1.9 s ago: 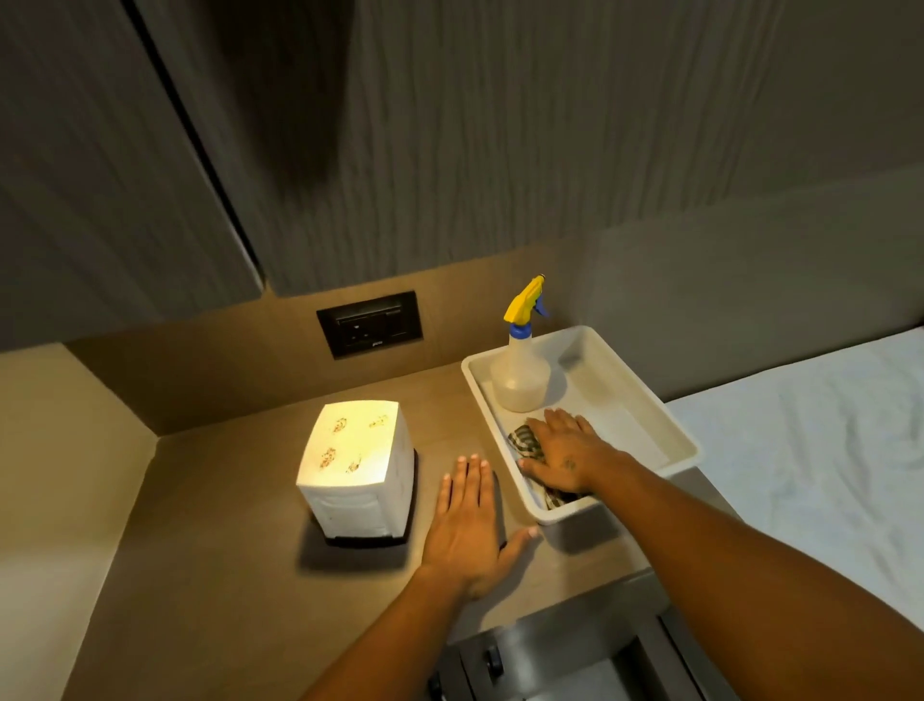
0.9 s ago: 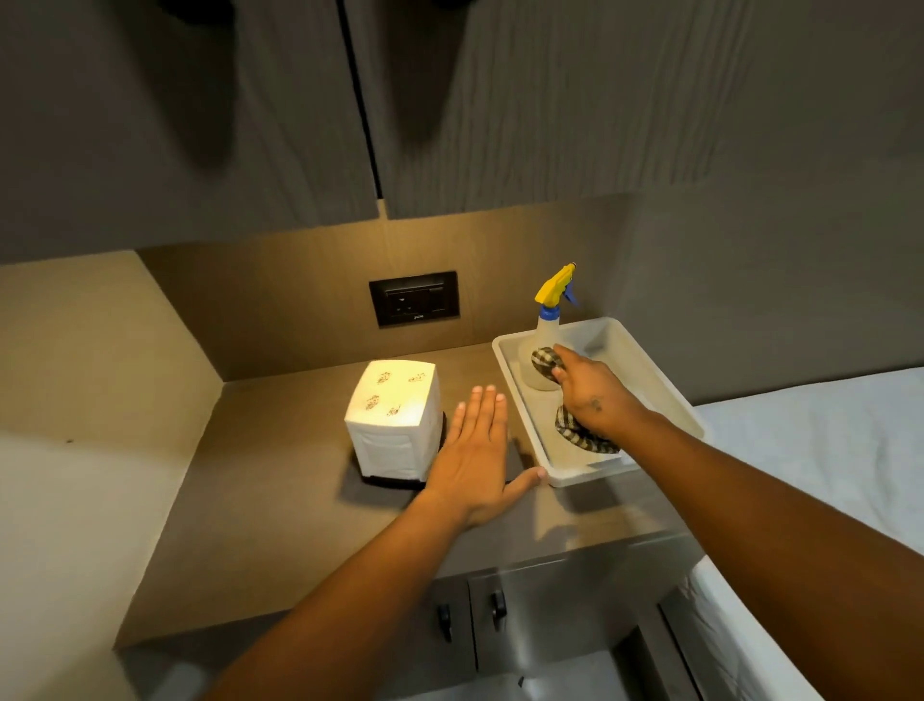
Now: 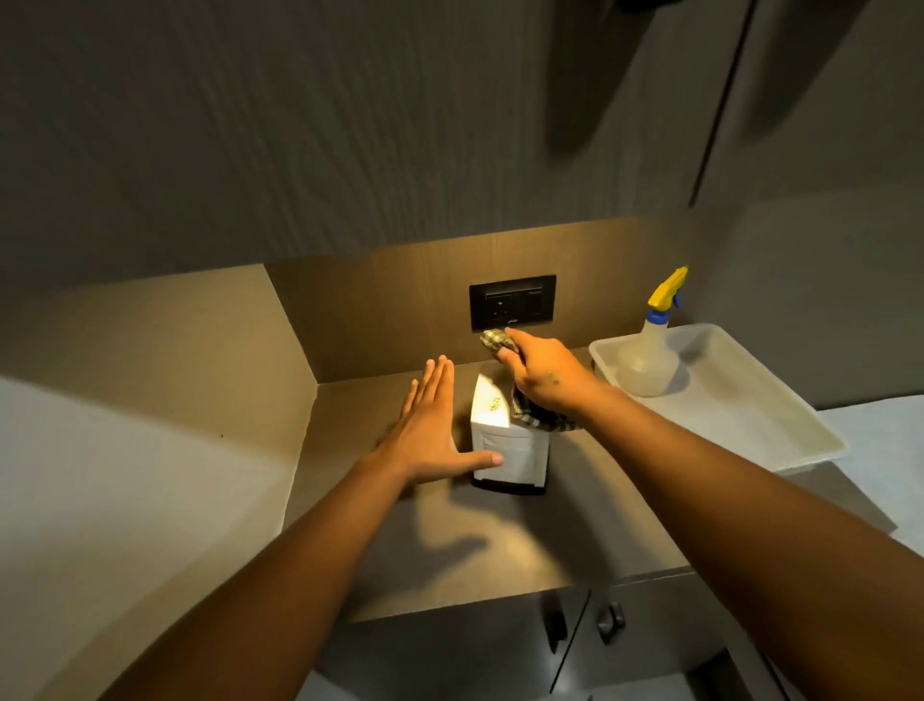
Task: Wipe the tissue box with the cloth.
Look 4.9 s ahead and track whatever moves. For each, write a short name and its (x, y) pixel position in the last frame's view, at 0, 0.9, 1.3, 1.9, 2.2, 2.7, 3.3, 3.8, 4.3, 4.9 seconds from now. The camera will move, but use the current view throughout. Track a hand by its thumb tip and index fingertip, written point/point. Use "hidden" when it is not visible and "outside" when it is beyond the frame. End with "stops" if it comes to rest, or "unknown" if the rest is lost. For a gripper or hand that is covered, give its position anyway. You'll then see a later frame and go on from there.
checkered cloth: (523, 387) (512, 393) (501, 386) (512, 390) (516, 381) (524, 382) (522, 376) (541, 376) (555, 376) (555, 374)
left hand: (503, 455)/(449, 357) (525, 461)/(500, 386) (527, 459)/(514, 397) (520, 461)/(505, 383) (533, 452)/(500, 375) (538, 451)/(503, 373) (539, 452)/(504, 382) (540, 454)/(504, 366) stops
right hand: (501, 352)/(504, 333) (491, 362)/(493, 349) (487, 373)/(488, 354) (497, 380)/(495, 372) (501, 367)/(500, 375) (505, 353)/(507, 361) (493, 355)/(500, 344) (512, 357)/(520, 349) (525, 365)/(534, 351) (526, 361)/(537, 351)

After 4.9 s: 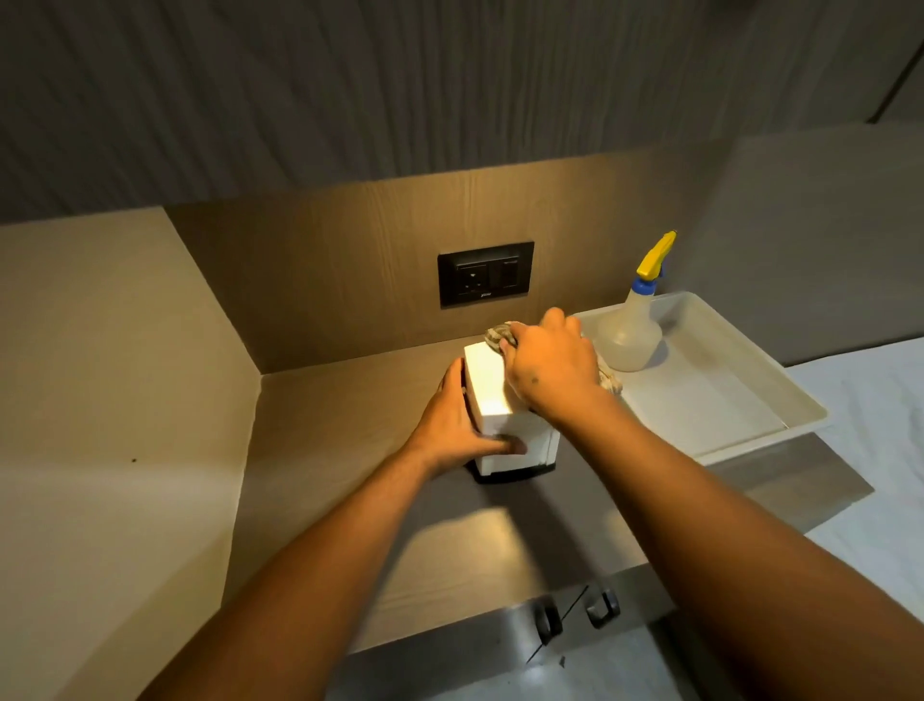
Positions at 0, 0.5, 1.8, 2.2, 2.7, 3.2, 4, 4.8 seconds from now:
checkered cloth: (541, 357) (545, 364) (615, 457) (582, 461) (542, 439) (545, 437) (544, 411) (547, 440)
left hand: (527, 449)/(482, 353) (527, 449)/(481, 354) (541, 440)/(463, 327) (583, 433)/(522, 332) (527, 371)/(510, 332) (530, 372)/(514, 332) stops
right hand: (510, 344)/(520, 332) (506, 348)/(519, 333) (626, 399)/(608, 409) (602, 416)/(581, 419) (559, 390)/(541, 406) (558, 392)/(541, 418) (558, 359)/(534, 374) (568, 398)/(541, 412)

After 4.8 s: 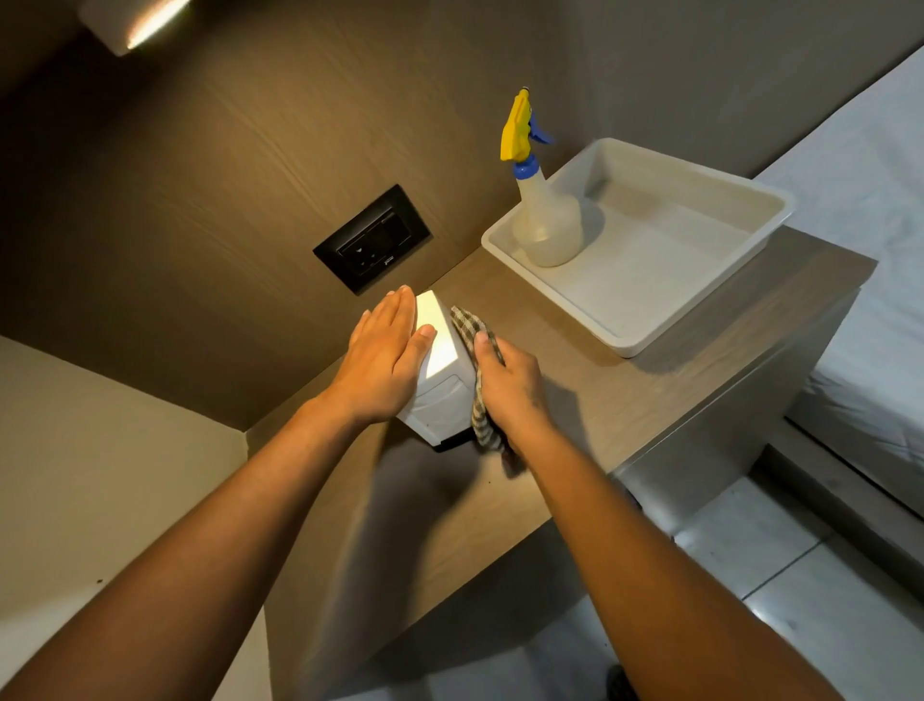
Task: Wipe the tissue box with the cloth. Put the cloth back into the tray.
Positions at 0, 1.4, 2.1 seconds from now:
checkered cloth: (479, 382) (571, 276) (636, 266)
left hand: (428, 326)/(408, 290) (455, 291)/(400, 249) (621, 358)/(544, 329)
right hand: (479, 331)/(463, 357) (574, 213)/(557, 228) (590, 266)/(602, 251)

